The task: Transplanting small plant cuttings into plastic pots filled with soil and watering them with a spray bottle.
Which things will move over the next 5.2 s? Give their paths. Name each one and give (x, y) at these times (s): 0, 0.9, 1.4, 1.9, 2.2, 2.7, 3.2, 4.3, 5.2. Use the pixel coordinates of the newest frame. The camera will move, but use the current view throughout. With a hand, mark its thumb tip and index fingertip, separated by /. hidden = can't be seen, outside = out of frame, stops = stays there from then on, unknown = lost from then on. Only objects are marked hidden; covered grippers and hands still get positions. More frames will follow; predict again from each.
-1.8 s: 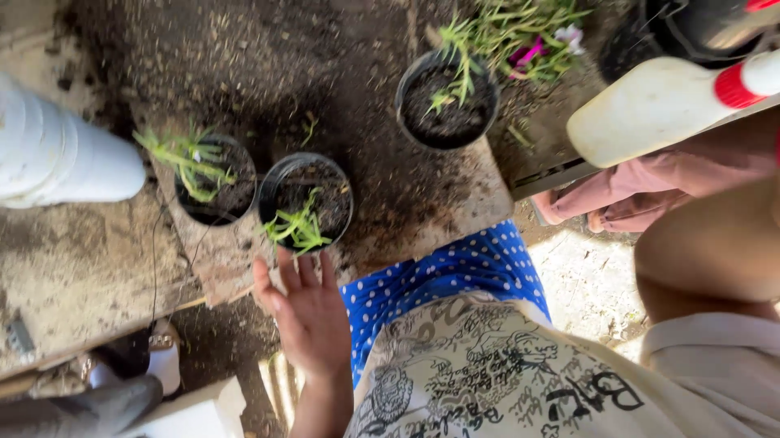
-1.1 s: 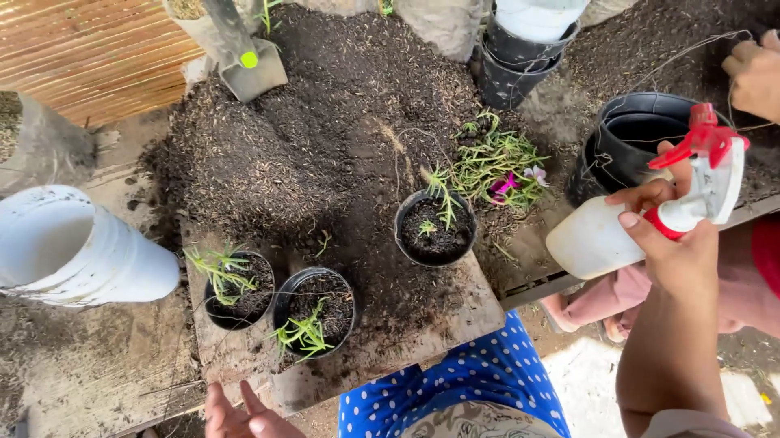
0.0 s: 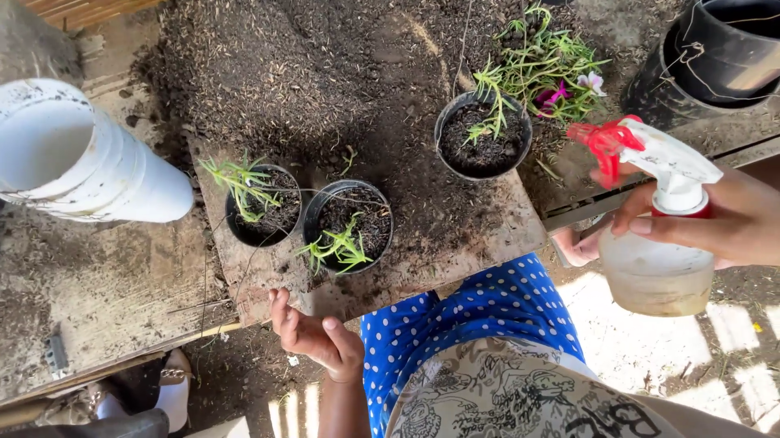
white spray bottle with red trigger: (662, 237) (708, 240) (664, 240) (617, 240) (588, 240) (573, 249) (568, 243) (537, 243) (526, 243)
left hand: (322, 317)/(296, 311) (336, 318)/(312, 311) (345, 318)/(317, 311) (344, 316)/(319, 308) (337, 319)/(311, 307) (338, 320)/(314, 309) stops
right hand: (638, 227)/(619, 229) (658, 238)/(671, 248) unknown

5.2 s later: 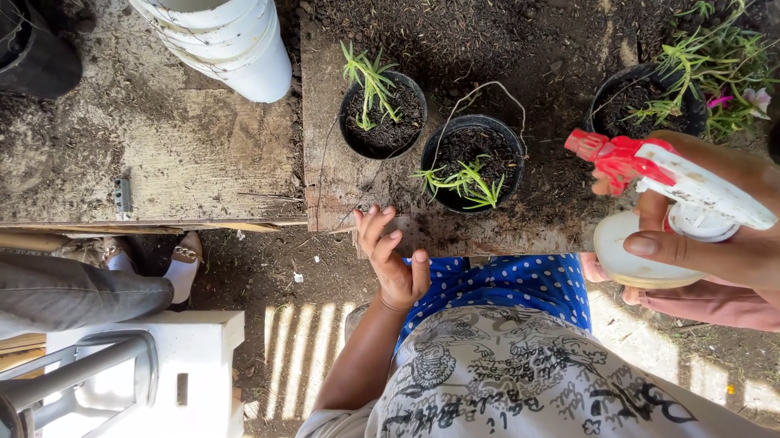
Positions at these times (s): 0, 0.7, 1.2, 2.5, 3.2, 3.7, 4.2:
white spray bottle with red trigger: (673, 231) (697, 265) outside hidden outside stops
right hand: (624, 241)/(621, 208) (654, 284)/(621, 229) outside unknown

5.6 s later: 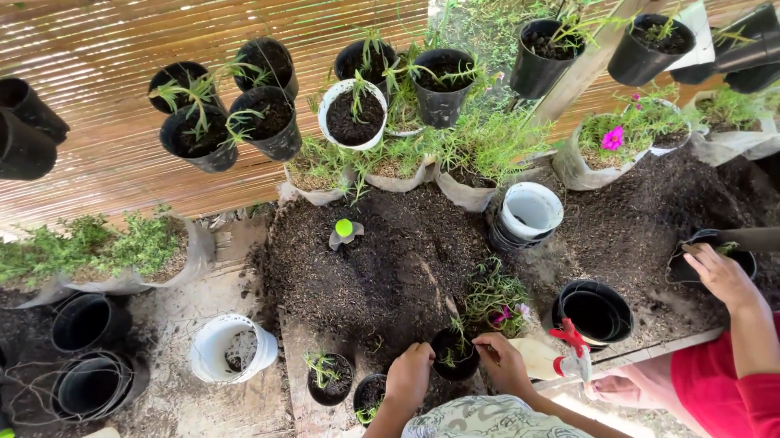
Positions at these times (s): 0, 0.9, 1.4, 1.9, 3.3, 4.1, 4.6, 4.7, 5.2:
small black pot with cuttings: (453, 354) (531, 167) (549, 97) (555, 90) (559, 96) hidden hidden hidden hidden
small black pot with cuttings: (370, 397) (370, 397) (370, 397) (370, 397) (370, 397) (375, 403) (390, 379) (395, 359) (415, 338)
left hand: (428, 359)/(431, 358) (489, 150)/(493, 141) (511, 60)/(515, 52) (516, 55)/(511, 66) (358, 325)/(360, 310) outside/(271, 424) (361, 399)/(354, 375) (381, 393)/(372, 363) (407, 362)/(408, 343)
right hand: (479, 349)/(473, 342) (582, 169)/(579, 163) (599, 81)/(604, 71) (600, 69)/(604, 62) (607, 330)/(596, 328) (368, 417)/(356, 404) (379, 383)/(377, 392) (391, 372)/(386, 380) (415, 351)/(419, 359)

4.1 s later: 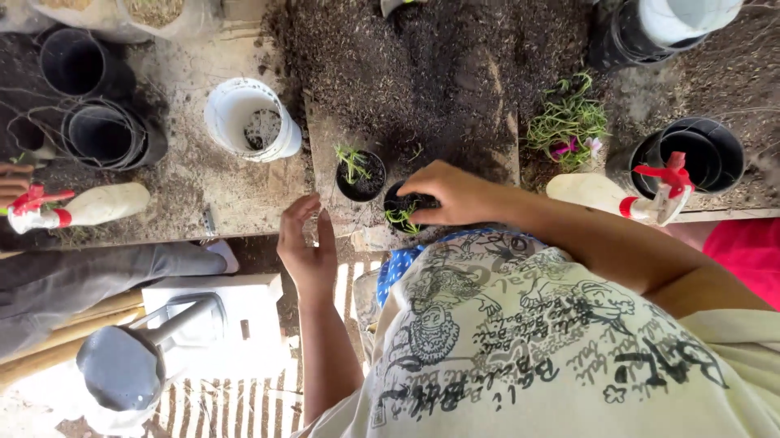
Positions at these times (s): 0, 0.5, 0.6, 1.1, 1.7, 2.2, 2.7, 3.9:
small black pot with cuttings: (409, 207) (461, 179) (479, 158) (497, 139) (496, 142) (490, 143) (493, 152) (489, 159)
left hand: (317, 213)/(313, 196) (411, 192)/(411, 165) (434, 192)/(432, 157) (462, 169)/(469, 148) (464, 163)/(470, 156) (466, 167)/(469, 164) (465, 175)/(471, 172) (461, 173)/(463, 167)
right hand: (414, 212)/(402, 198) (442, 177)/(435, 186) (459, 167)/(451, 175) (491, 152)/(492, 162) (488, 153)/(495, 164) (487, 150)/(505, 169) (503, 181)/(501, 147) (523, 140)/(518, 137)

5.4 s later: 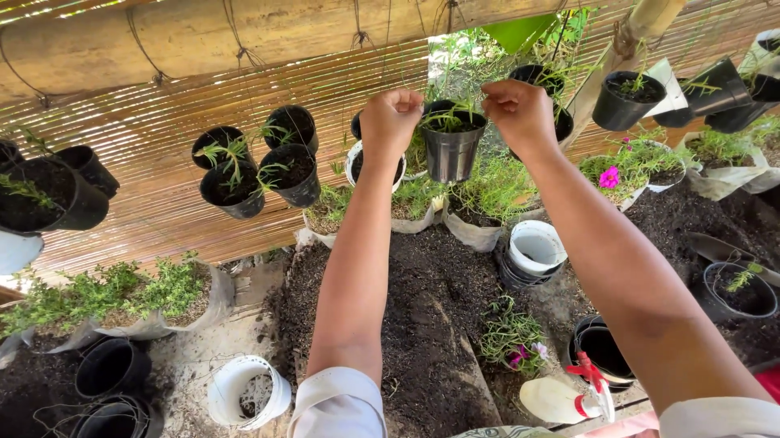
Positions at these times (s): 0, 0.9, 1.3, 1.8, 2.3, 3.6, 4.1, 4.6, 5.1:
small black pot with cuttings: (452, 140) (446, 169) stops
small black pot with cuttings: (345, 422) (345, 422) (345, 422) (345, 422) (345, 422) (345, 422) (379, 418) (456, 395) (456, 395)
left hand: (420, 109)/(424, 103) (395, 138)/(402, 129) (300, 424)/(297, 405) outside (371, 430)/(342, 396) outside/(276, 437) (374, 406)/(367, 373) (460, 403)/(464, 376) (455, 396)/(459, 373)
right hand: (485, 104)/(483, 89) (507, 134)/(504, 114) (479, 373)/(470, 375) (469, 419)/(458, 420) (472, 422)/(466, 417) (476, 414)/(465, 409) (475, 410)/(466, 399) (470, 424)/(461, 369) (473, 425)/(448, 365)

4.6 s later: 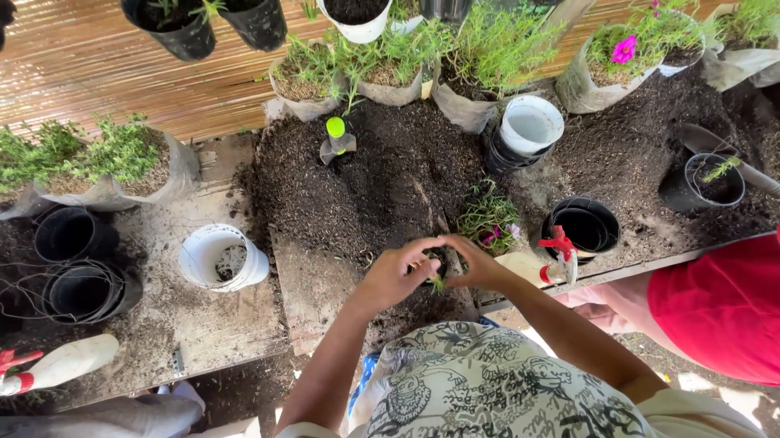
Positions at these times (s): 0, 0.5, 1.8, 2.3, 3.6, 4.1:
right hand: (442, 286)/(438, 240) (444, 288)/(425, 236) (431, 287)/(426, 235) (430, 285)/(421, 238) (415, 273)/(415, 230) (409, 272)/(414, 227)

